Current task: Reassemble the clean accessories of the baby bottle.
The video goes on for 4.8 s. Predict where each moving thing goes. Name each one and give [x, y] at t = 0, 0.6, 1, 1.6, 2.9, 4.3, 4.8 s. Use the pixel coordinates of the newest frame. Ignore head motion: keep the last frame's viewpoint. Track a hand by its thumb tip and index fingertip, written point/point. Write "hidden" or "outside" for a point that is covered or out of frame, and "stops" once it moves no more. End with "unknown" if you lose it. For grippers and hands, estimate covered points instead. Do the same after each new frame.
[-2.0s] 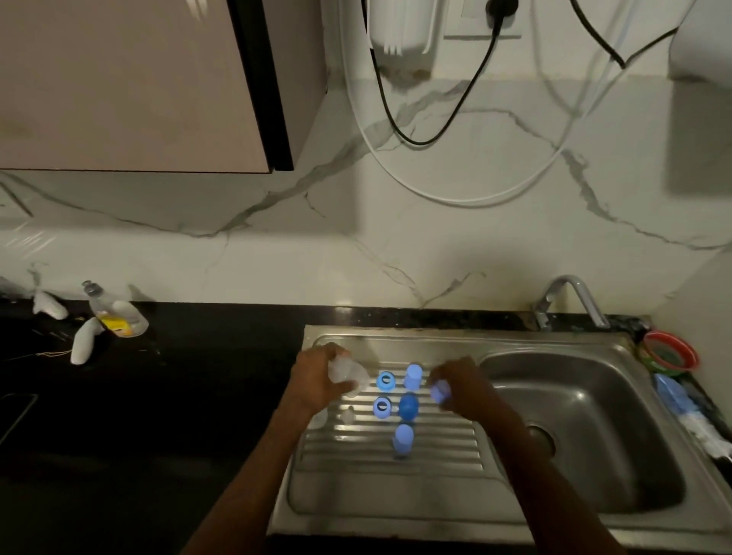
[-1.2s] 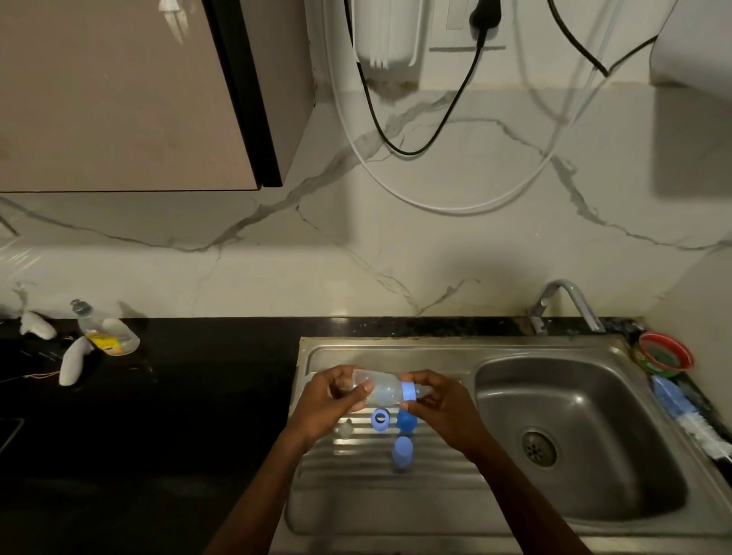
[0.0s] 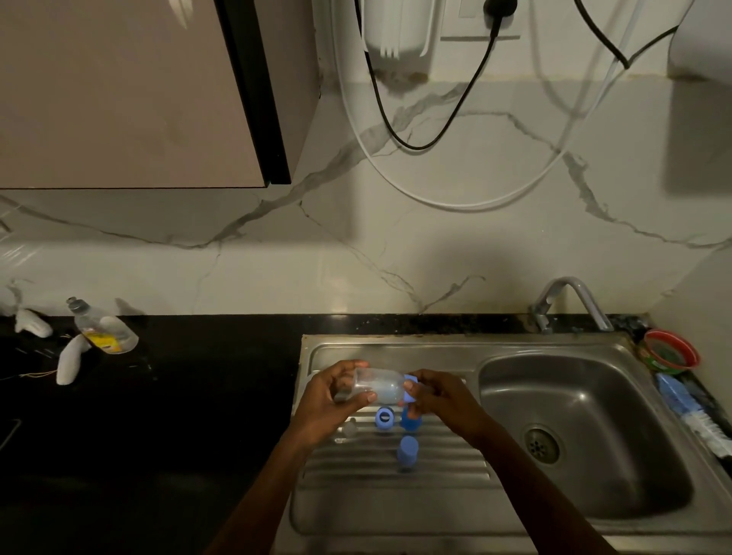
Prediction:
clear baby bottle: [379, 385] [346, 373] [329, 382] [337, 374] [404, 387] [296, 420] [238, 432]
periwinkle collar with fitted nipple: [409, 388] [374, 381] [371, 382] [366, 382] hidden hidden hidden
light blue bottle cap: [408, 450] [415, 404] [470, 410] [466, 380] [461, 395] [278, 404] [221, 418]
left hand: [373, 394]/[366, 364] [356, 384]/[344, 354] [342, 389]/[343, 368] [348, 390]/[341, 362] [406, 393]/[395, 374] [311, 420]/[295, 407] [244, 433]/[223, 421]
right hand: [408, 382]/[403, 388] [415, 403]/[416, 397] [465, 403]/[466, 391] [462, 380]/[457, 365] [469, 407]/[472, 389] [338, 408]/[334, 377] [347, 438]/[344, 429]

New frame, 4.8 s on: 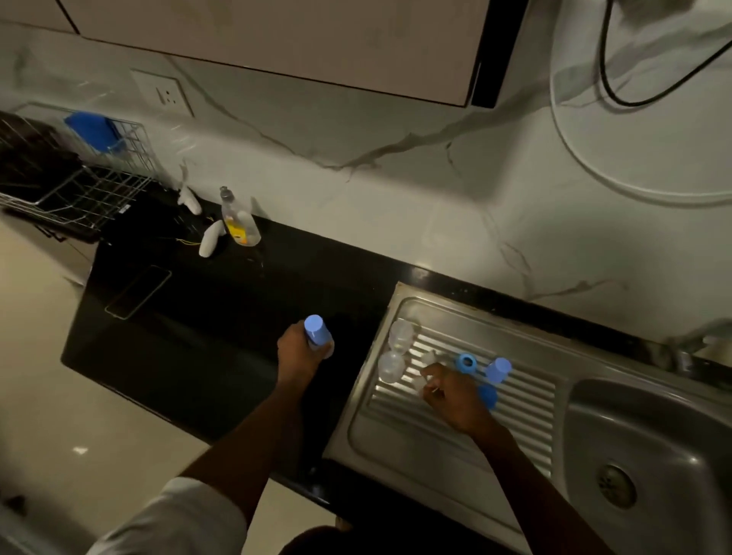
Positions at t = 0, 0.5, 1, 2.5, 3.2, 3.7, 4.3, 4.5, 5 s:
periwinkle screw collar: hidden hidden hidden [564, 388] [523, 385] [481, 376] [473, 391] [483, 398] [485, 405]
clear silicone nipple: [420, 383] [420, 383] hidden [498, 363] [503, 369] hidden hidden hidden hidden
left hand: [331, 348]/[317, 331] [329, 363]/[292, 315] [433, 367]/[433, 358] [501, 372]/[500, 363] [502, 379]/[503, 371] [466, 367]/[473, 371] [466, 377]/[467, 387] [481, 385]/[482, 397] [491, 404]/[484, 410]
right hand: [422, 391]/[421, 382] [451, 385]/[447, 388] [464, 405]/[470, 399] [552, 405]/[566, 391] [513, 395]/[534, 377] [473, 383]/[495, 366] [468, 393]/[478, 385] [483, 403]/[490, 399] [486, 415]/[489, 422]

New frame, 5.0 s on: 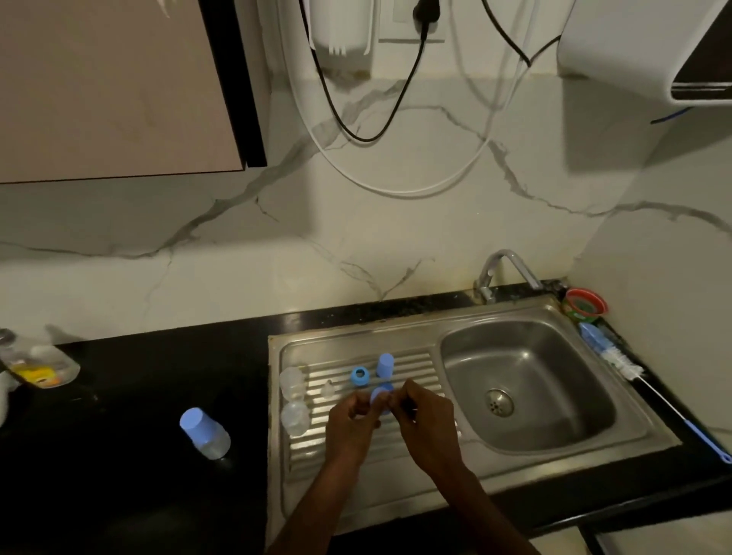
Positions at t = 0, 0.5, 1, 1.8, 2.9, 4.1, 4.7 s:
periwinkle screw collar: [381, 395] [379, 416] [362, 430] [390, 410] [388, 363] [407, 386] [397, 368]
left hand: [384, 391]/[383, 400] [372, 398]/[384, 413] [356, 412]/[363, 429] [386, 398]/[395, 408] [330, 389]/[336, 398] [347, 402]/[337, 416] [343, 396]/[342, 400]
right hand: [386, 403]/[389, 407] [379, 413]/[381, 417] [367, 434]/[367, 434] [399, 421]/[396, 411] [387, 367]/[390, 354] [400, 390]/[402, 378] [392, 384]/[398, 362]

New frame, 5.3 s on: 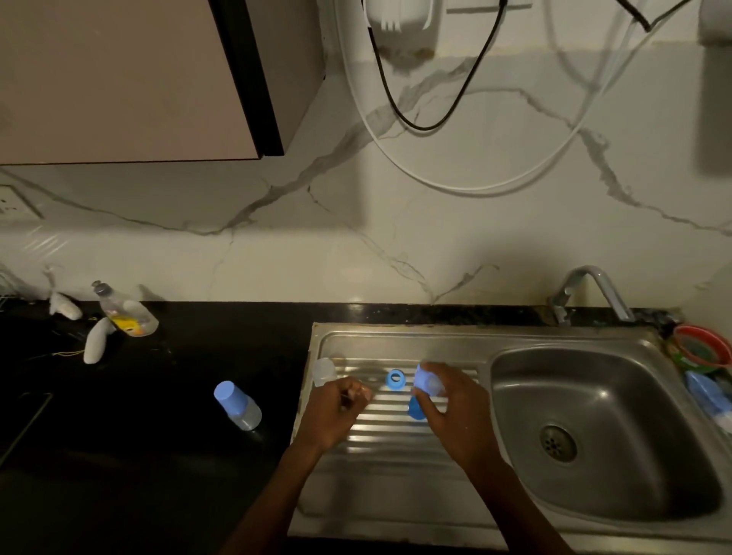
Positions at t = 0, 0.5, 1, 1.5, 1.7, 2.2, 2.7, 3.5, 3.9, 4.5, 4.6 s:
periwinkle screw collar: [428, 381] [425, 363] [422, 401] [427, 378] [436, 374] [475, 326] [493, 296] [436, 435] [427, 404] [423, 398] [422, 396]
clear silicone nipple: [366, 391] [358, 385] [435, 406] [443, 385] [451, 377] [477, 328] [495, 299] [451, 437] [443, 407] hidden hidden
clear baby bottle with colorful print: hidden hidden [327, 406] [340, 390] [346, 391] [372, 331] [374, 306] [373, 421] [395, 403] [393, 391] [392, 391]
left hand: [368, 393]/[365, 398] [358, 389]/[356, 390] [336, 413]/[320, 394] [354, 402]/[338, 372] [360, 403]/[343, 375] [367, 339]/[364, 323] [365, 313]/[371, 302] [381, 442]/[376, 409] [388, 397]/[389, 386] [391, 404]/[388, 370] [389, 401]/[386, 369]
right hand: [419, 390]/[427, 369] [413, 374]/[419, 353] [414, 406]/[418, 396] [424, 390]/[430, 371] [430, 383]/[435, 361] [464, 344]/[457, 327] [491, 301]/[478, 281] [436, 442]/[437, 432] [423, 418]/[424, 390] [426, 384]/[419, 406] [427, 378]/[418, 406]

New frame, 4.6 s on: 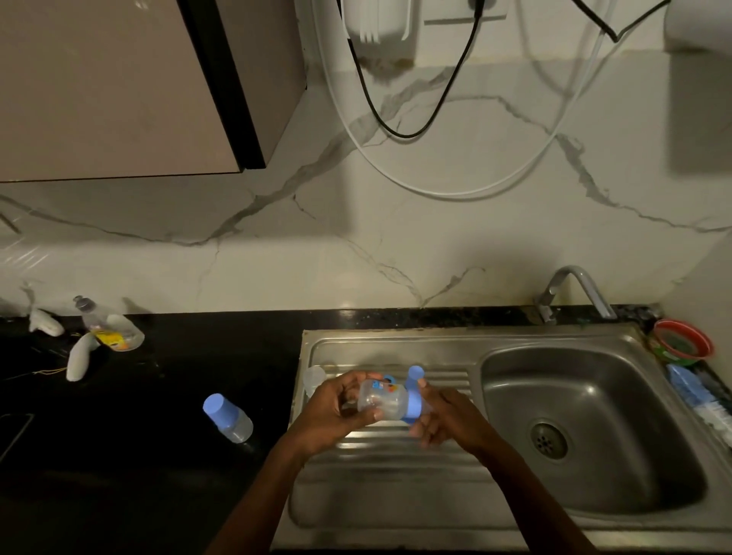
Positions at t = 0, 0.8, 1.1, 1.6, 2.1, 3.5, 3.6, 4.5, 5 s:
periwinkle screw collar: [413, 402] [402, 398] [405, 385] [369, 396] [383, 317] [408, 386] [409, 384] [378, 378] hidden
clear baby bottle with colorful print: [382, 398] [372, 398] [373, 383] [356, 394] [359, 334] [377, 383] [380, 381] [386, 389] [305, 382]
dark blue domed cap: [411, 420] hidden hidden [408, 400] [452, 312] [426, 386] [428, 387] [375, 364] [291, 368]
left hand: [380, 408]/[376, 376] [369, 404]/[366, 377] [373, 395]/[368, 362] [368, 399]/[361, 379] [367, 349]/[356, 319] [377, 390]/[374, 363] [379, 388]/[377, 363] [382, 389]/[358, 348] [309, 379]/[295, 361]
right hand: [417, 383]/[409, 411] [399, 394]/[395, 404] [402, 377]/[398, 389] [402, 414]/[402, 404] [447, 330]/[455, 309] [427, 395]/[431, 374] [429, 393]/[433, 373] [380, 389]/[386, 371] [332, 408]/[337, 379]

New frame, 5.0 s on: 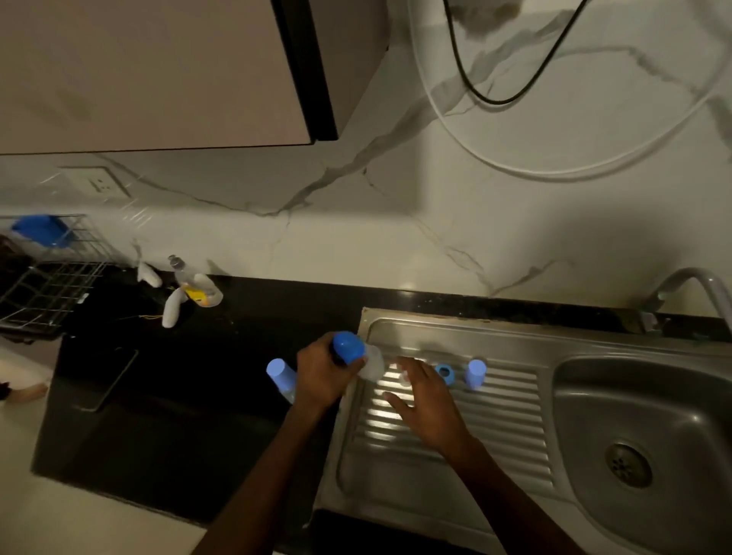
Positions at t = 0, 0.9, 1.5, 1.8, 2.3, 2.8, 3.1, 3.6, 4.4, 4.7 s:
clear baby bottle with colorful print: [360, 362] [308, 356] stops
dark blue domed cap: [348, 347] [315, 343] [298, 341] stops
sky blue screw collar: [444, 373] [444, 373] [444, 373] [439, 372] [435, 375] [492, 304] [490, 362] [487, 332] [501, 333] [477, 375]
clear silicone nipple: [405, 377] [405, 377] [405, 377] [409, 364] [418, 338] [429, 304] [423, 346] [421, 335] [412, 337] [426, 355]
left hand: [364, 360]/[352, 340] [307, 355]/[298, 334] [396, 336]/[393, 323] [402, 380]/[401, 359] [408, 376]/[410, 359] [430, 304]/[424, 311] [428, 344]/[425, 350] [420, 337]/[413, 351] [411, 339]/[406, 350] [423, 356]/[414, 370]
right hand: [384, 393]/[392, 364] [441, 434]/[439, 415] [435, 385]/[439, 381] [441, 373]/[443, 360] [444, 390]/[440, 369] [485, 318]/[499, 290] [485, 369]/[488, 347] [483, 352]/[491, 323] [495, 357]/[507, 326] [470, 383]/[478, 360]

